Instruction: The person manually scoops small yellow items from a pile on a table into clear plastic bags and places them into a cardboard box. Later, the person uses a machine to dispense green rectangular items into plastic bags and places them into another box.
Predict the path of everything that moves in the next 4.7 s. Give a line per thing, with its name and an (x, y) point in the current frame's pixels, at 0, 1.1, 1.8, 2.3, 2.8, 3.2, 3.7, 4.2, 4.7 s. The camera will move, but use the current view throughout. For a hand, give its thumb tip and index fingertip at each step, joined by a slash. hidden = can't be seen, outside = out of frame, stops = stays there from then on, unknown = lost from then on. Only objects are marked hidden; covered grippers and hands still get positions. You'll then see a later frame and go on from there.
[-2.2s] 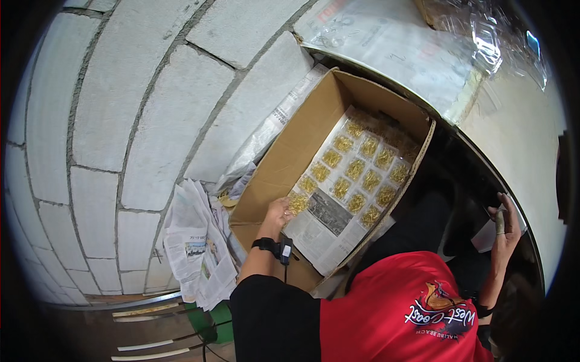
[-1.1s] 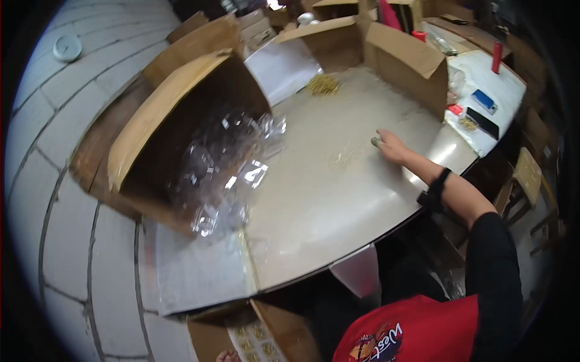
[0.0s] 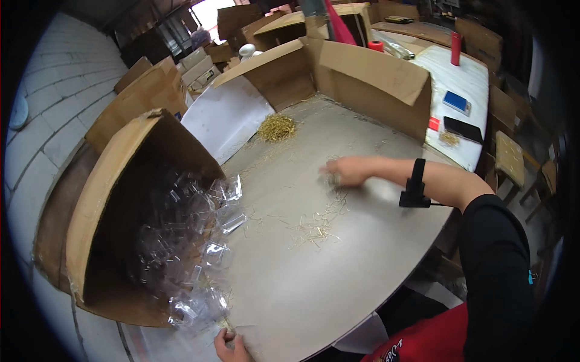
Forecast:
clear plastic case of gold pins: (338, 247) outside (383, 346) (385, 338) stops
small batch of loose gold pins: (319, 226) (330, 278) (365, 321) (382, 342) stops
left hand: (236, 336)/(226, 330) outside/(259, 358) (362, 342)/(371, 332) (368, 338)/(377, 330) (374, 338)/(381, 331) (372, 334)/(380, 326) (366, 335)/(374, 326) (363, 341)/(373, 331) (367, 338)/(375, 329)
right hand: (337, 181)/(322, 167) (329, 247)/(323, 230) (316, 318)/(304, 306) (341, 283)/(323, 272) (257, 181)/(258, 172) (306, 251)/(294, 233) (322, 273)/(306, 260) (317, 276)/(306, 257) (324, 261)/(313, 238)

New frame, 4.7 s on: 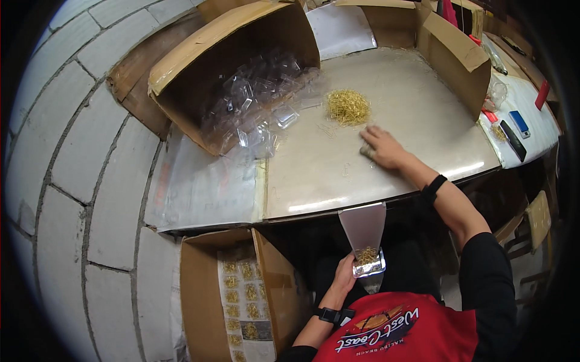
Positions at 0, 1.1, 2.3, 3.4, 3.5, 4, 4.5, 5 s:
clear plastic case of gold pins: (368, 261) (367, 262) (366, 270) (354, 266) stops
small batch of loose gold pins: (367, 257) (366, 256) (366, 270) hidden hidden hidden hidden hidden
left hand: (354, 253)/(365, 250) (351, 256)/(363, 251) (354, 258)/(365, 258) (342, 254)/(350, 250) (341, 254)/(350, 250) (337, 256)/(346, 250) (348, 256)/(349, 251) (343, 256)/(352, 248)
right hand: (362, 150)/(362, 132) (374, 154)/(369, 142) (384, 256)/(377, 249) (368, 276)/(364, 255) (366, 277)/(362, 255) (363, 280)/(355, 258) (373, 271)/(365, 255) (363, 285)/(357, 265)

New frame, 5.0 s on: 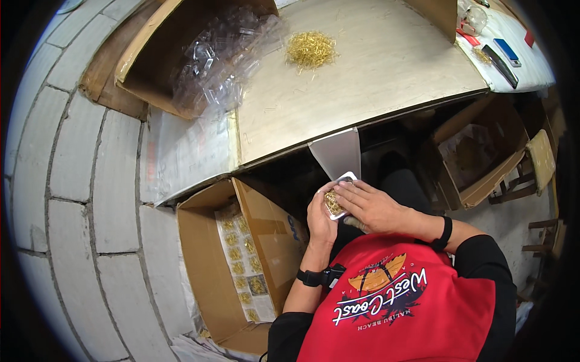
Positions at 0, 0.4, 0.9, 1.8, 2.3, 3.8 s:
clear plastic case of gold pins: (337, 200) (335, 197) (334, 201) (232, 286) (283, 282) hidden
left hand: (323, 191)/(332, 181) (330, 194)/(332, 182) (318, 189)/(331, 185) (223, 290)/(225, 285) (276, 289)/(276, 287) (253, 139)/(250, 130)
right hand: (348, 220)/(338, 198) (349, 216)/(338, 192) (350, 211)/(337, 190) (372, 187)/(362, 180) (343, 188)/(333, 182) (394, 44)/(392, 44)

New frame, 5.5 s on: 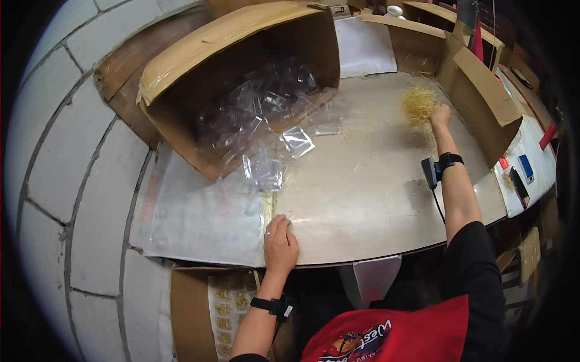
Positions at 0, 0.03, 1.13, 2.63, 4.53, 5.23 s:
tangled clump of gold pins: (418, 105) (415, 106) (401, 114) (397, 104) (411, 88) (422, 84)
right hand: (436, 100)/(436, 104) (437, 100)/(437, 104) (422, 106)/(421, 105) (417, 100)/(416, 99) (417, 97)/(411, 91) (419, 98)/(417, 95)

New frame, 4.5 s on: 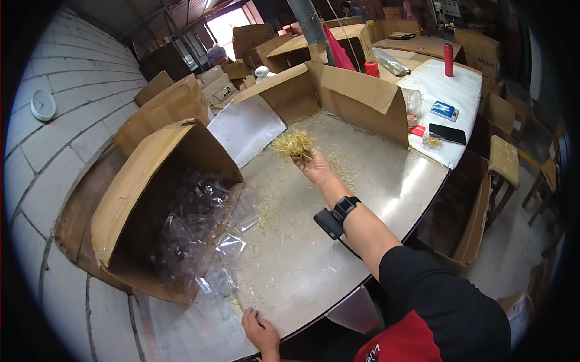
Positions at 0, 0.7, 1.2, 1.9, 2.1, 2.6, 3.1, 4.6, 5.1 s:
tangled clump of gold pins: (295, 145) (303, 133) (318, 139) (321, 134) (327, 133) (369, 149) (390, 158) (284, 162) (266, 231)
right hand: (307, 146)/(300, 144) (310, 145)/(308, 142) (324, 141)/(321, 140) (329, 139)/(326, 139) (336, 140)/(334, 142) (383, 146)/(380, 144) (399, 169)/(397, 167) (292, 165)/(290, 164) (268, 229)/(268, 231)

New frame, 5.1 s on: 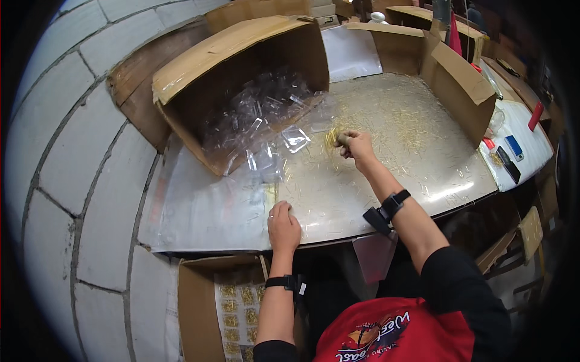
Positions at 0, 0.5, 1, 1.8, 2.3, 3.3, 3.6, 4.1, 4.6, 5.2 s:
tangled clump of gold pins: (334, 139) (341, 143) (381, 158) (387, 162) (378, 170) (375, 136) (377, 131) (382, 129) (397, 160) (382, 235)
empty clear plastic case: hidden hidden hidden hidden hidden hidden hidden (274, 105) (288, 177) (358, 290)
left hand: (290, 217)/(290, 206) (288, 211)/(289, 205) (288, 212)/(288, 205) (287, 214)/(288, 206) (322, 209)/(318, 198) (284, 150)/(278, 138) (298, 134)/(289, 121) (279, 113)/(275, 111) (295, 185)/(290, 174) (344, 278)/(354, 278)
right hand: (338, 138)/(336, 140) (347, 147)/(345, 145) (390, 157)/(387, 156) (393, 162)/(396, 164) (386, 160)/(386, 162) (377, 119)/(378, 119) (375, 119)/(376, 118) (381, 113)/(383, 113) (399, 133)/(398, 132) (379, 208)/(377, 205)

